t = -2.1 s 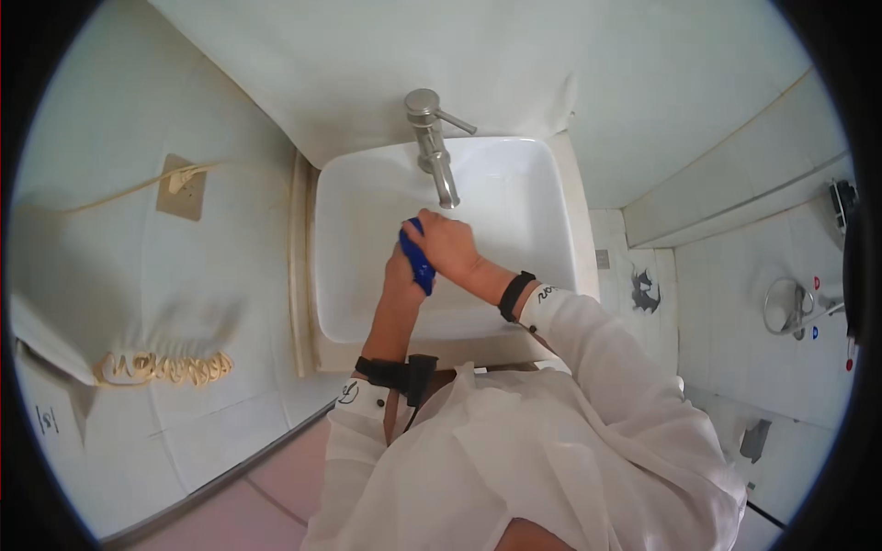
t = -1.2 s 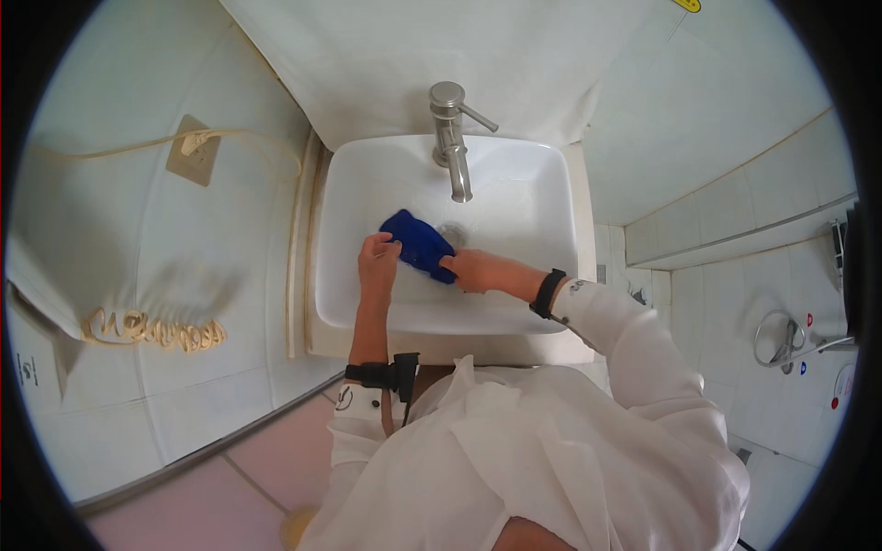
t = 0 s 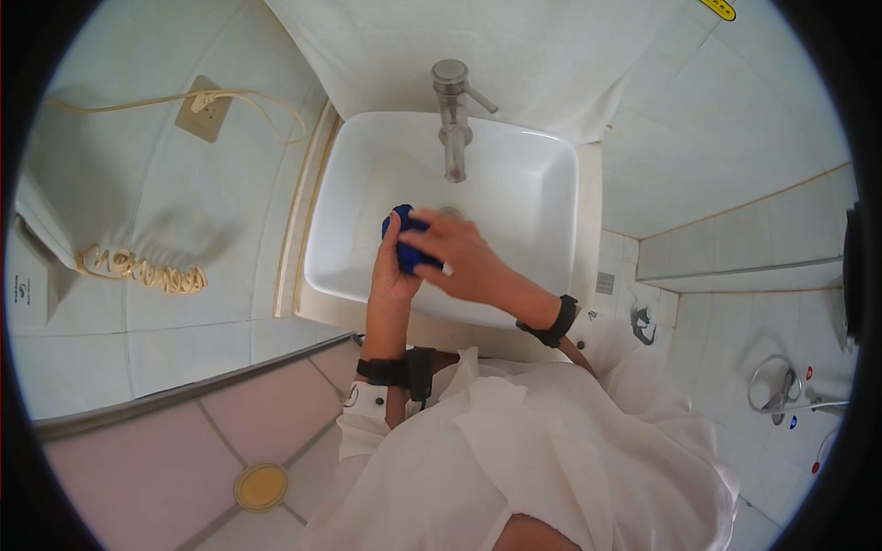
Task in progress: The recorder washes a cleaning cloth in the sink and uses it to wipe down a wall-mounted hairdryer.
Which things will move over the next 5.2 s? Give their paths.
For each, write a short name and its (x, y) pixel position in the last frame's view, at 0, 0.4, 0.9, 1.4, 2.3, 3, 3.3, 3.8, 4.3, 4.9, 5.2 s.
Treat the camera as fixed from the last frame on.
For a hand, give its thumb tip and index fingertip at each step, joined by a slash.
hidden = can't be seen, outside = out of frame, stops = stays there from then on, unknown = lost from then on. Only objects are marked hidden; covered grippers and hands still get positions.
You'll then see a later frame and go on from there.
blue cleaning cloth: (409, 242) (442, 249) (434, 245) (408, 238) (417, 234) (433, 262) (414, 231) (348, 277) (277, 348) (288, 367) (271, 359)
left hand: (390, 212)/(410, 213) (434, 214)/(440, 221) (434, 215)/(426, 232) (357, 213)/(413, 190) (410, 180)/(415, 209) (427, 214)/(427, 231) (390, 213)/(395, 219) (365, 294)/(352, 265) (214, 373)/(232, 334) (233, 368)/(271, 371) (231, 367)/(267, 351)
right hand: (427, 269)/(411, 235) (462, 209)/(428, 224) (417, 237)/(417, 250) (418, 235)/(391, 251) (407, 252)/(420, 235) (431, 275)/(436, 259) (412, 244)/(425, 231) (360, 225)/(348, 247) (345, 330)/(341, 297) (295, 343)/(291, 342) (293, 345)/(286, 325)

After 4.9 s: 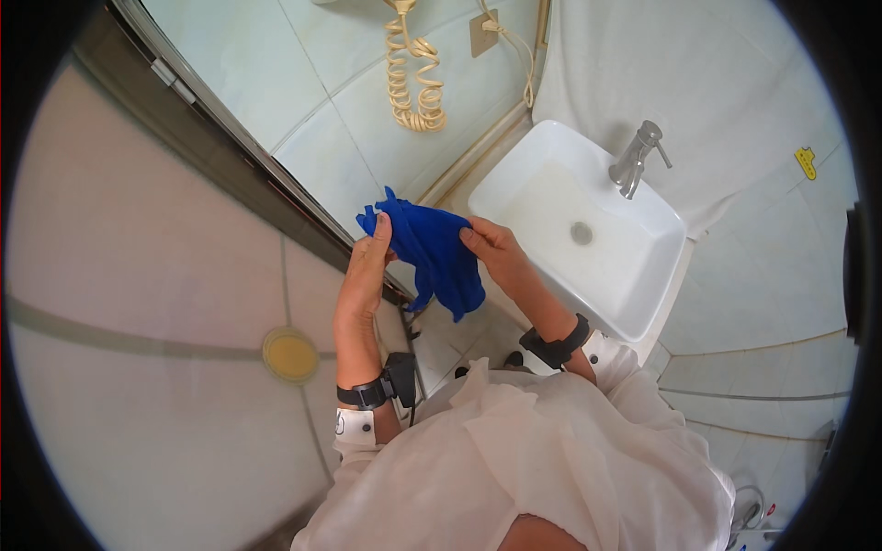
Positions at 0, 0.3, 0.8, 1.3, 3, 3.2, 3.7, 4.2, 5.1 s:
blue cleaning cloth: (431, 249) (417, 234) (429, 235) (449, 241) (438, 217) (445, 218) (453, 202) (436, 208) (421, 223)
left hand: (381, 215)/(403, 247) (372, 216)/(406, 231) (369, 219)/(404, 230) (407, 261)/(408, 244) (388, 231)/(372, 198) (365, 227)/(354, 206) (354, 221)/(342, 210) (326, 201)/(333, 202) (354, 217)/(357, 221)
right hand: (461, 231)/(446, 232) (459, 231)/(455, 216) (478, 214)/(464, 213) (511, 217)/(507, 214) (520, 203)/(512, 181) (528, 190)/(527, 174) (542, 147)/(538, 145) (524, 123)/(525, 132) (473, 165)/(465, 163)

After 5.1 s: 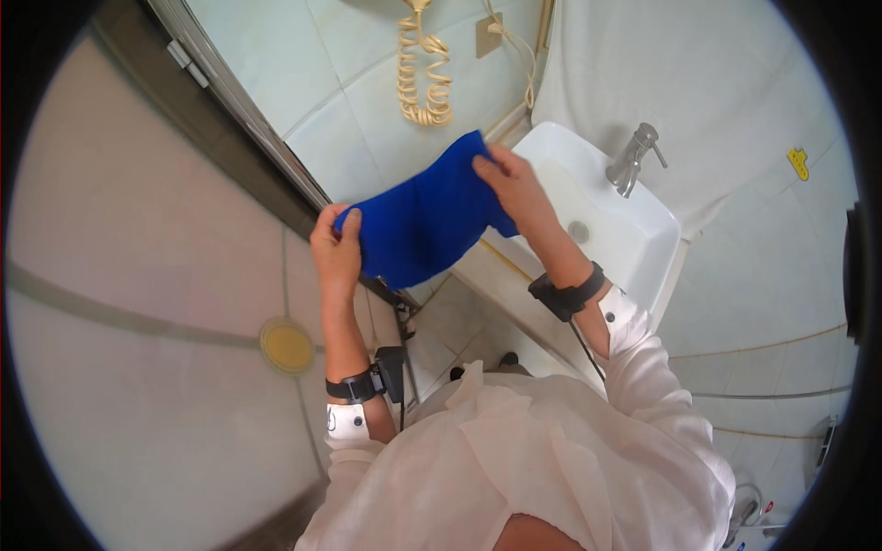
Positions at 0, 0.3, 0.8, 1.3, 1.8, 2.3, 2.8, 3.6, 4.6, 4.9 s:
blue cleaning cloth: (420, 216) (405, 216) (393, 280) (379, 245) (400, 231) (400, 199) (351, 126) (248, 28) (307, 57) (326, 67)
left hand: (354, 210)/(357, 214) (277, 206)/(276, 200) (371, 197)/(366, 170) (379, 200)/(396, 187) (326, 203)/(336, 210) (359, 191)/(337, 191) (300, 112)/(285, 116) (193, 23)/(186, 11) (295, 90)/(283, 58) (389, 91)/(373, 49)
right hand: (473, 161)/(465, 159) (506, 218)/(501, 192) (402, 241)/(383, 219) (407, 259)/(409, 212) (447, 218)/(437, 195) (442, 161)/(433, 145) (389, 80)/(385, 61) (240, 83)/(242, 2) (300, 101)/(299, 52) (333, 98)/(334, 53)

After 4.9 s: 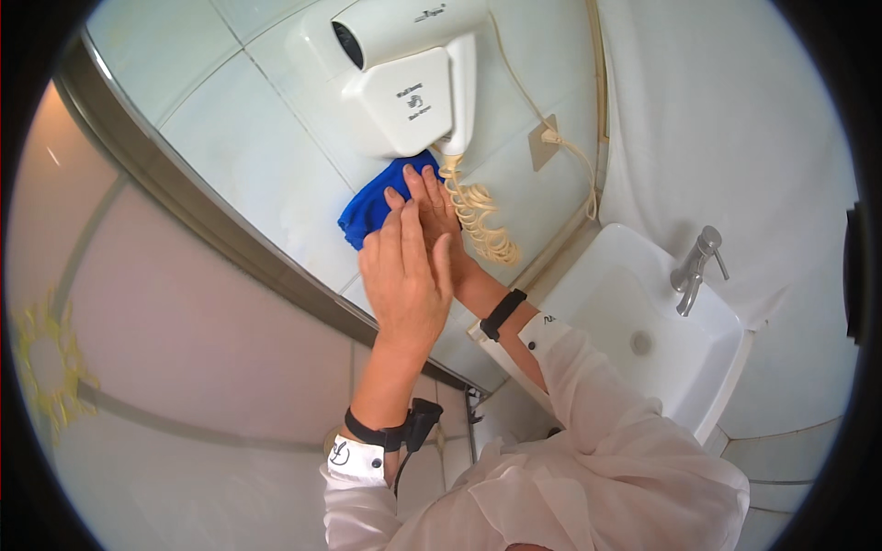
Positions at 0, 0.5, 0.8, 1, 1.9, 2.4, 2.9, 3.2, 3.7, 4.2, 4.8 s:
blue cleaning cloth: (378, 202) (374, 210) (362, 215) (371, 211) (472, 114) (480, 73) (480, 12) (495, 42) (504, 110) (500, 102) (525, 65)
cream coiled hairdryer cord: (475, 216) (484, 226) (479, 238) (497, 239) (495, 219) (503, 210) (501, 209) (505, 207) (506, 208) (548, 149) (548, 149)
left hand: (434, 239)/(411, 202) (484, 178)/(425, 162) (472, 182)/(427, 166) (480, 191)/(449, 165) (471, 200)/(418, 151) (479, 189)/(435, 134) (475, 185)/(419, 149) (470, 175)/(422, 148) (474, 176)/(421, 147) (533, 154)/(511, 120) (518, 98)/(511, 61)
right hand: (388, 232)/(383, 190) (384, 243)/(381, 187) (375, 249)/(384, 192) (397, 236)/(408, 187) (430, 125)/(447, 80) (435, 79)/(455, 31) (439, 16)/outside (449, 37)/outside (474, 105)/(500, 73) (470, 116)/(499, 77) (483, 67)/(525, 39)

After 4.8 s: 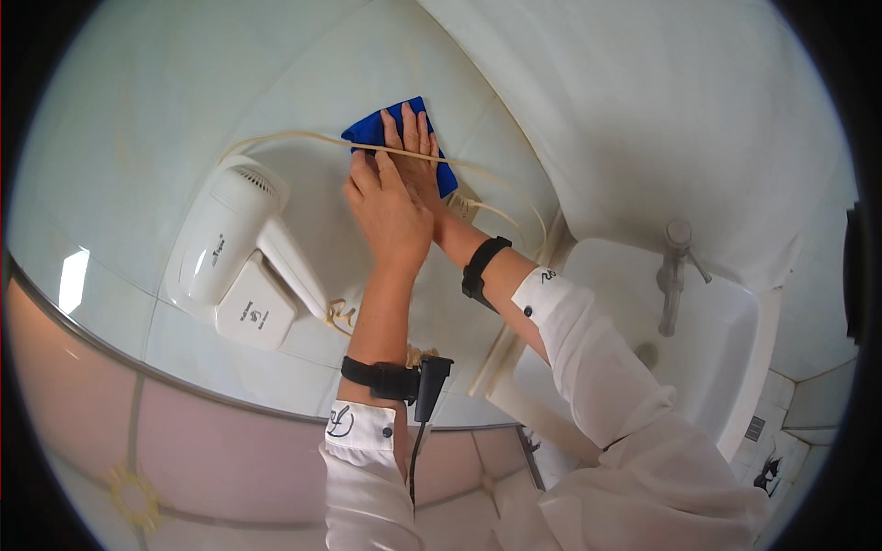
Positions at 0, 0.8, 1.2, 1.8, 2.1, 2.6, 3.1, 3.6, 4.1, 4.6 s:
blue cleaning cloth: (400, 142) (346, 102) (379, 93) (400, 144) (403, 178) (414, 210) (441, 230) (463, 238) (469, 223) (470, 220)
left hand: (405, 183)/(381, 150) (403, 132)/(353, 99) (427, 137)/(380, 103) (449, 205)/(404, 167) (450, 245)/(403, 208) (461, 281)/(422, 243) (476, 296)/(444, 260) (497, 298)/(466, 264) (525, 275)/(485, 243) (522, 285)/(488, 237)
right hand: (364, 165)/(390, 111) (325, 124)/(345, 66) (360, 113)/(386, 58) (379, 170)/(404, 114) (379, 211)/(407, 151) (398, 241)/(417, 190) (423, 260)/(442, 216) (448, 266)/(472, 223) (472, 232)/(479, 186) (476, 223)/(470, 180)

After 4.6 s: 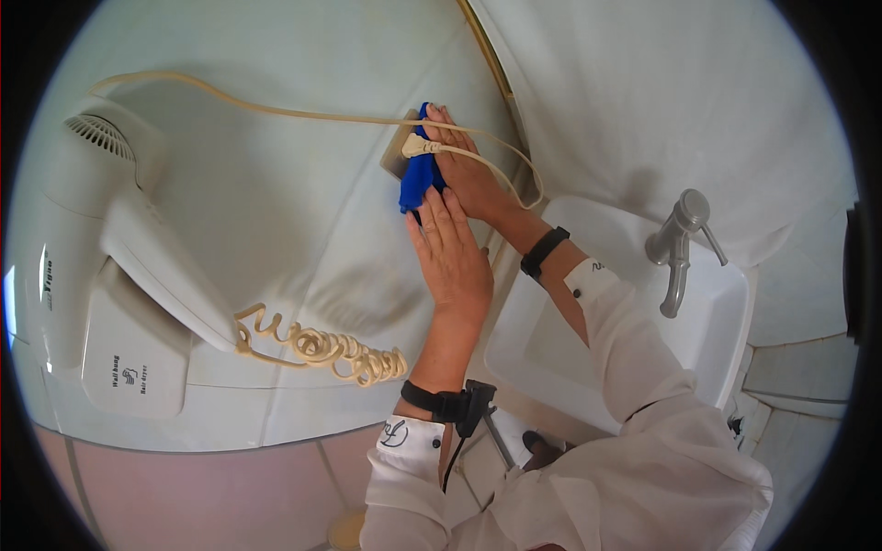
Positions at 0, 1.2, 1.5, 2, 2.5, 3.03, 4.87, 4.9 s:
blue cleaning cloth: (420, 171) (440, 174) (453, 164) (450, 171) (452, 186) (441, 212) (441, 278) (443, 274)
left hand: (484, 250)/(445, 192) (493, 211)/(459, 174) (504, 198)/(470, 163) (483, 203)/(461, 175) (462, 229)/(451, 198) (427, 267)/(430, 230) (437, 329)/(438, 293) (439, 324)/(442, 288)
right hand: (427, 174)/(422, 120) (430, 201)/(466, 162) (455, 209)/(487, 172) (448, 190)/(474, 157) (456, 202)/(475, 172) (441, 232)/(447, 195) (434, 299)/(451, 266) (435, 295)/(454, 262)

